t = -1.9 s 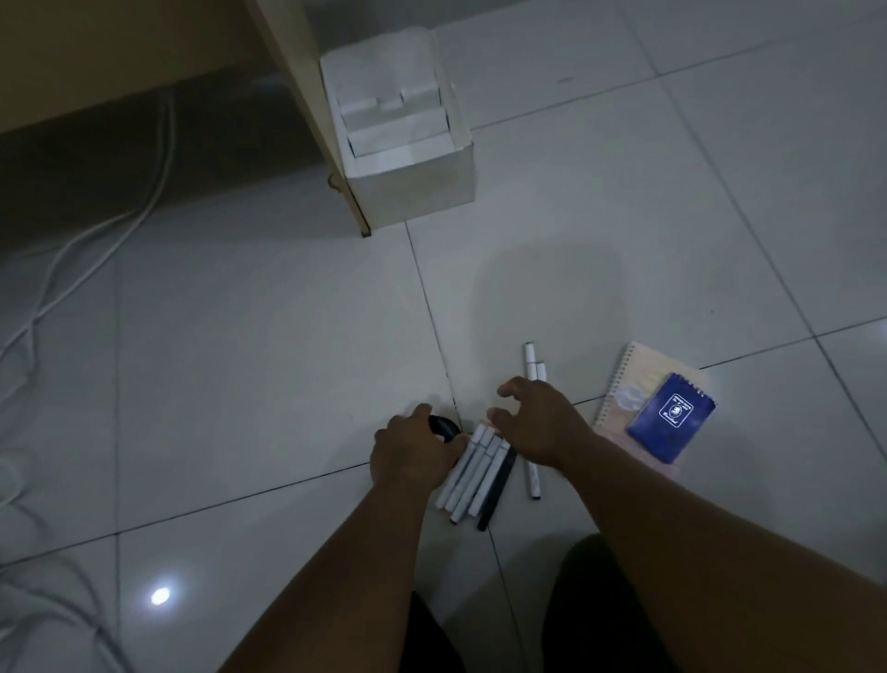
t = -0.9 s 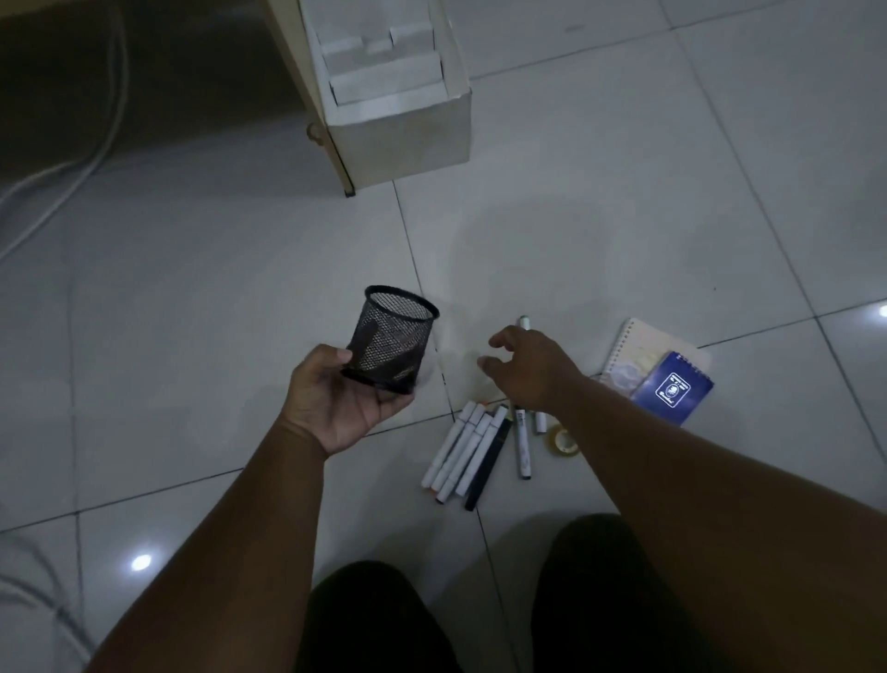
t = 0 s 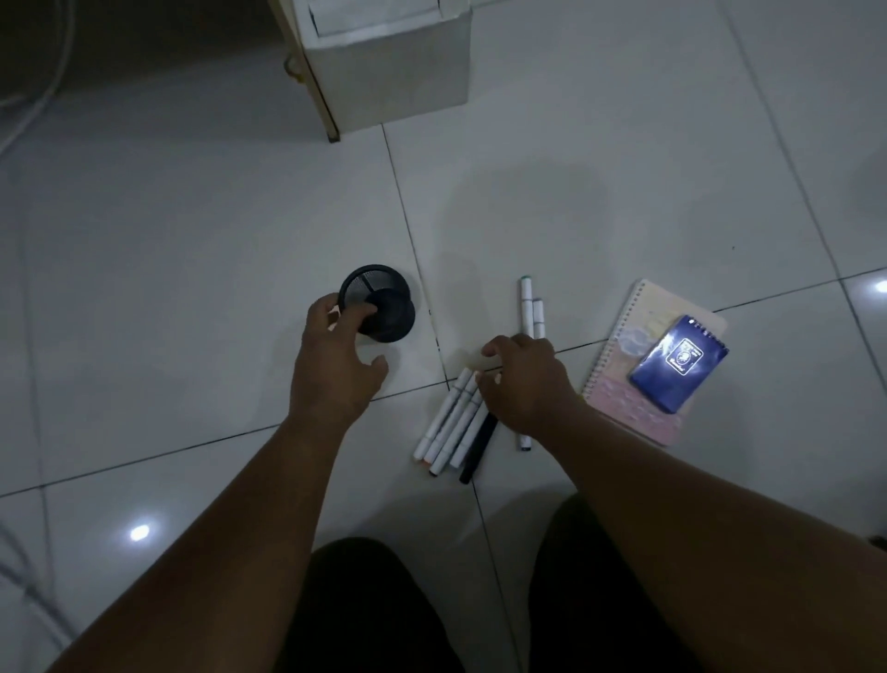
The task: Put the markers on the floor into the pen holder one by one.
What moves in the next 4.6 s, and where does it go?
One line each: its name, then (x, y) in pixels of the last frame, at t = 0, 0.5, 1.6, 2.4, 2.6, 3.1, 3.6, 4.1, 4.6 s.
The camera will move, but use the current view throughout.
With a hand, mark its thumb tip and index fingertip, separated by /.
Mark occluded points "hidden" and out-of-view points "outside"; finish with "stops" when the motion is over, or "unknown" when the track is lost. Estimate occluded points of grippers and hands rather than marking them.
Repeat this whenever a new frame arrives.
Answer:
white marker with peach tip: (442, 413) (451, 399) (365, 272) (388, 291) stops
white marker with orange tip: (450, 420) (450, 420) (442, 435) (436, 294) (402, 258) (358, 287) (373, 314) hidden hidden
white marker with brown tip: (456, 432) (456, 432) (456, 432) (456, 432) (456, 432) (456, 432) (445, 404) (443, 359) (356, 241)
left hand: (383, 360)/(370, 308) (438, 430)/(431, 410) (369, 281)/(364, 289) (440, 322)/(438, 303) (411, 284)/(413, 278) (361, 286)/(365, 291) (402, 322)/(374, 286) (428, 341)/(419, 303) (380, 251)/(376, 243)
right hand: (479, 374)/(487, 352) (467, 374)/(482, 355) (473, 370)/(480, 361) (443, 264)/(455, 258) (452, 247)/(455, 252) (471, 408)/(462, 378) (481, 391)/(467, 368) (480, 347)/(475, 339) (469, 278)/(468, 264)

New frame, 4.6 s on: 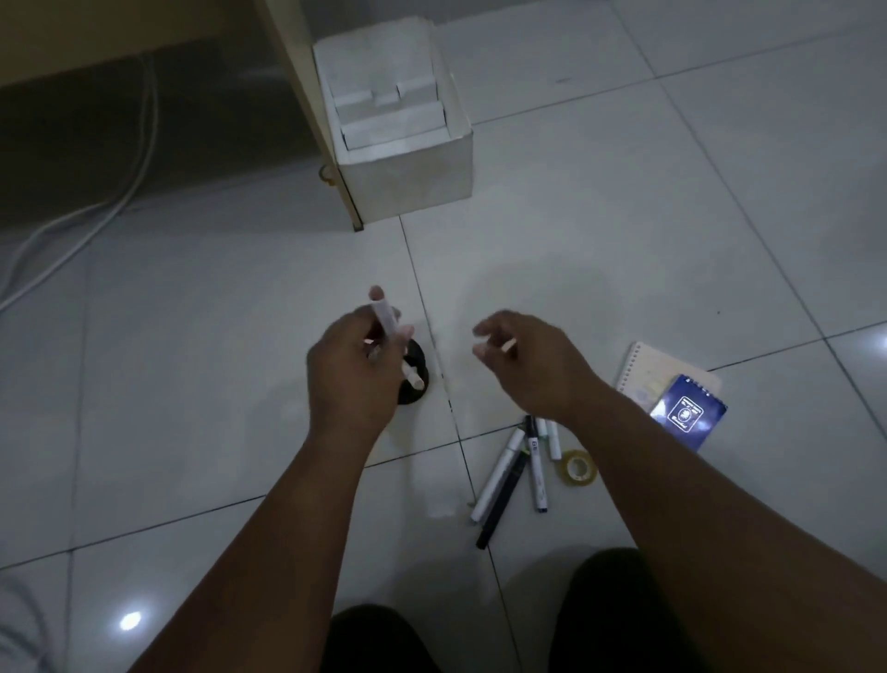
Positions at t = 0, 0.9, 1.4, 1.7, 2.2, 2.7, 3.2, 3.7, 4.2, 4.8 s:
white marker with brown tip: (387, 319) hidden hidden (410, 354) stops
white marker with grey tip: (498, 475) (456, 407) (411, 326) (372, 348) (369, 371) hidden hidden hidden (361, 341) (361, 341)
black marker with lime tip: (503, 498) (503, 498) (503, 498) (491, 491) (462, 445) (420, 340) (393, 348) (378, 360) (374, 377) hidden
white marker with black cap: (536, 465) (536, 465) (536, 465) (536, 465) (536, 465) (536, 465) (536, 465) (513, 426) (406, 303) (370, 316)
left hand: (401, 324)/(397, 318) (422, 385)/(422, 374) (408, 351)/(407, 340) (382, 362)/(378, 359) (391, 371)/(381, 352) (419, 356)/(425, 340) (395, 361)/(388, 341) (395, 365)/(383, 352) (411, 365)/(386, 332) (381, 339)/(376, 317)
right hand: (477, 344)/(476, 332) (484, 408)/(479, 397) (468, 319)/(466, 304) (515, 472)/(495, 439) (491, 450)/(486, 436) (418, 330)/(430, 322) (527, 450)/(538, 439) (517, 434)/(518, 421) (425, 300)/(439, 291) (531, 365)/(545, 349)

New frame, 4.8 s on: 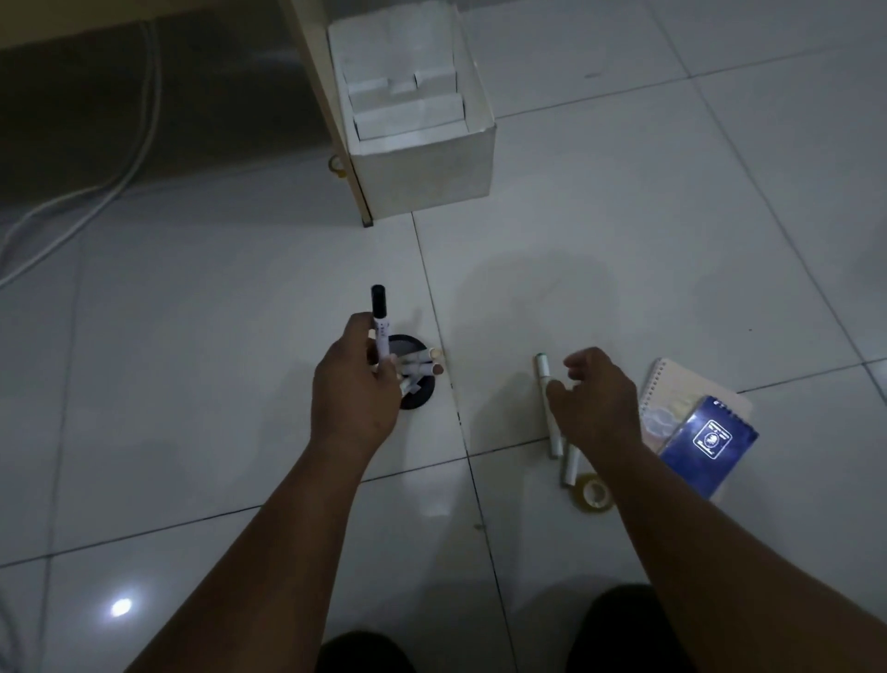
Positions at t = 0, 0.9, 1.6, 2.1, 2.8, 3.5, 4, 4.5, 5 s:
black mesh pen holder: (409, 373) (409, 373) (409, 373) (409, 373) (409, 373) (409, 373) (401, 365) (406, 351) (421, 371)
white marker with green tip: (549, 405) (498, 308) (379, 316) (394, 360) (408, 336) stops
white marker with lavender tip: (571, 465) (571, 465) (571, 465) (573, 426) (431, 271) (405, 349) (396, 343) stops
left hand: (390, 348)/(386, 323) (406, 357)/(379, 321) (392, 338)/(388, 332) (409, 370)/(400, 347) (407, 350)/(386, 300) (418, 358)/(393, 324) (434, 404)/(392, 318) (427, 369)/(398, 307) (417, 373)/(413, 341)
right hand: (551, 381)/(566, 364) (483, 325)/(492, 318) (565, 395)/(587, 380) (569, 411)/(582, 372) (451, 253)/(473, 221) (456, 339)/(461, 317) (422, 357)/(415, 360) (403, 361)/(427, 304) (401, 361)/(405, 341)

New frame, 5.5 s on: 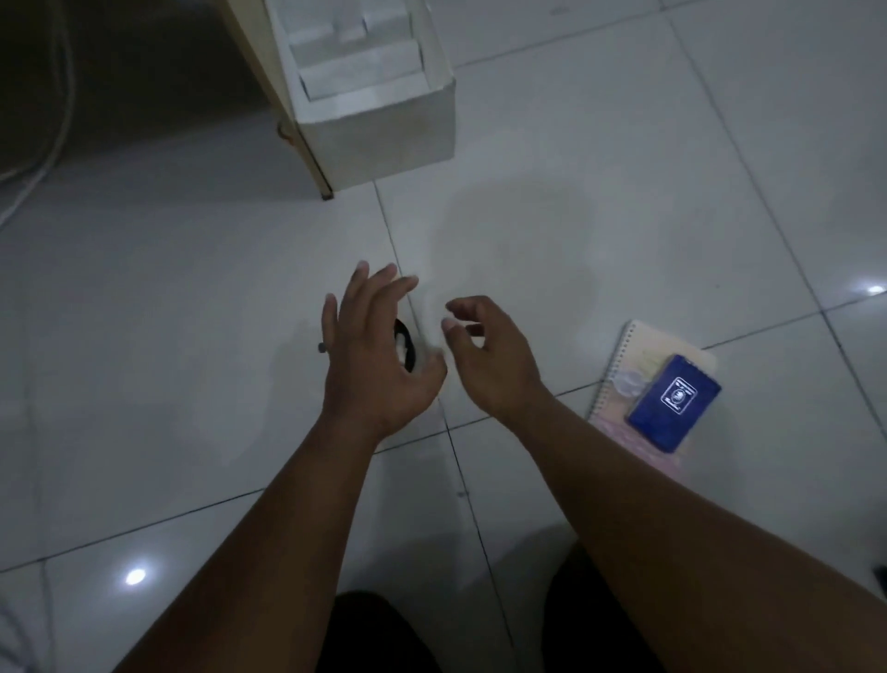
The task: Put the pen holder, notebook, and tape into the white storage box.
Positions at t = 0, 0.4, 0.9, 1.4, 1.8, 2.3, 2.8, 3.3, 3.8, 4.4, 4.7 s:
black mesh pen holder: (402, 347) (402, 347) (402, 347) (402, 347) (402, 347) (402, 347) (402, 347) (402, 347) (402, 347) (402, 347) (383, 346)
roll of yellowish tape: hidden (567, 454) (625, 408) (671, 403) (654, 395) (602, 383) (594, 371) (596, 367) (637, 282) (504, 208) (491, 206)
stack of pink and blue spiral notebooks: (654, 395) (654, 395) (654, 395) (654, 395) (648, 404) (593, 393) (590, 393) (586, 389) (611, 305) (495, 242) (487, 238)
left hand: (438, 351)/(412, 283) (522, 362)/(521, 337) (582, 381)/(579, 359) (625, 405)/(617, 367) (618, 391)/(624, 371) (587, 379)/(556, 347) (566, 379)/(558, 361) (575, 352)/(560, 358) (614, 238)/(574, 257) (341, 343)/(350, 320) (364, 325)/(365, 325)
right hand: (449, 319)/(450, 305) (564, 465)/(548, 424) (600, 421)/(612, 389) (673, 410)/(726, 390) (650, 399)/(682, 398) (602, 392)/(647, 387) (590, 378)/(632, 369) (590, 371)/(600, 356) (632, 288)/(631, 276) (502, 215)/(508, 206) (491, 212)/(497, 206)

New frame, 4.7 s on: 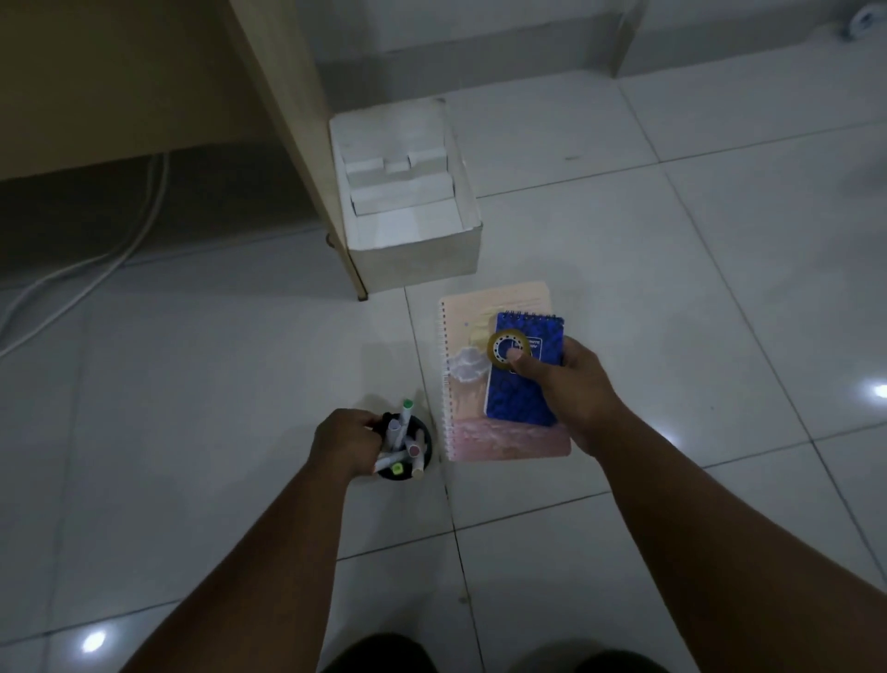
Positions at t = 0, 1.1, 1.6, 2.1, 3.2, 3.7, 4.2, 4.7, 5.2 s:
black mesh pen holder: (401, 445) (447, 223) (396, 199) (386, 183) (378, 201) (382, 199) (390, 207) stops
roll of yellowish tape: (509, 350) (590, 146) (507, 125) (511, 130) (424, 186) (430, 182) (437, 178) stops
stack of pink and blue spiral notebooks: (503, 370) (600, 158) (512, 140) (516, 141) (423, 186) (428, 189) (432, 177) stops
left hand: (387, 430)/(387, 427) (452, 213)/(451, 213) (379, 204)/(385, 197) (371, 186)/(377, 177) (385, 198)/(370, 190) (397, 193)/(384, 194) (387, 209)/(383, 194) (381, 194)/(391, 183) (381, 190)/(361, 180)
right hand: (508, 353)/(514, 344) (575, 160)/(582, 161) (502, 131)/(520, 144) (504, 135)/(516, 148) (430, 196)/(448, 154) (447, 208)/(438, 202) (450, 203)/(444, 184) (444, 214)/(441, 180) (446, 216)/(441, 185)

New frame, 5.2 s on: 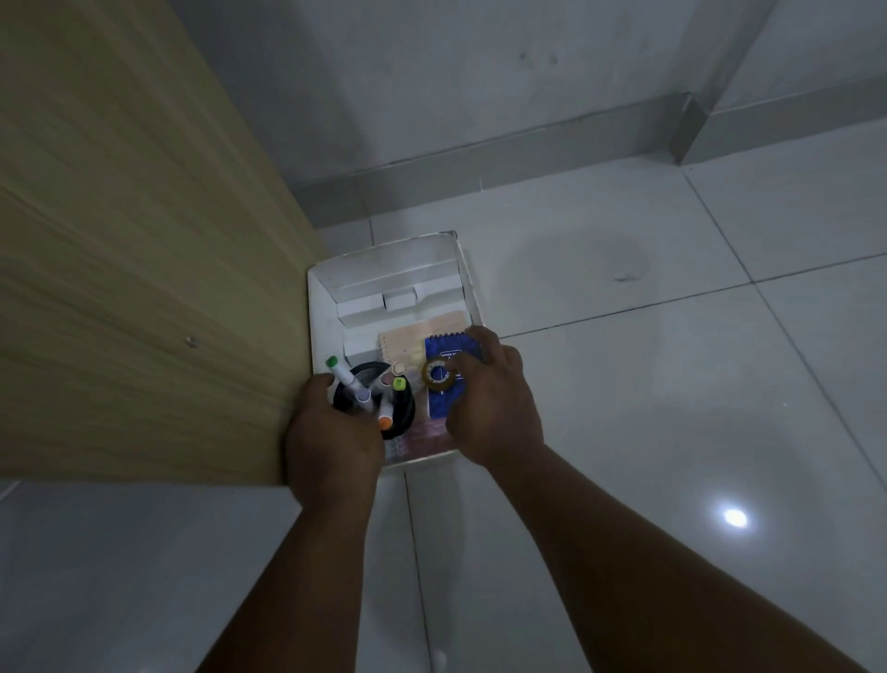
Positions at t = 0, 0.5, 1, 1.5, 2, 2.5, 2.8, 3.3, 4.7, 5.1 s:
black mesh pen holder: (376, 401) (375, 398) (373, 394) (376, 398) (370, 389) (370, 389) (370, 389) (365, 374) stops
left hand: (357, 396)/(332, 376) (348, 402)/(356, 407) (350, 391)/(360, 401) (393, 432)/(352, 404) (414, 464)/(341, 423) (382, 477)/(359, 456) (371, 449)/(362, 436) (373, 469)/(359, 452) (369, 433)/(345, 406) (350, 425)/(330, 390)
right hand: (452, 411)/(446, 364) (455, 407)/(445, 367) (450, 405)/(447, 364) (455, 399)/(446, 364) (450, 398)/(483, 332) (448, 448)/(492, 358) (433, 419)/(467, 348) (367, 401)/(380, 377) (486, 377)/(493, 344) (502, 359)/(495, 336)

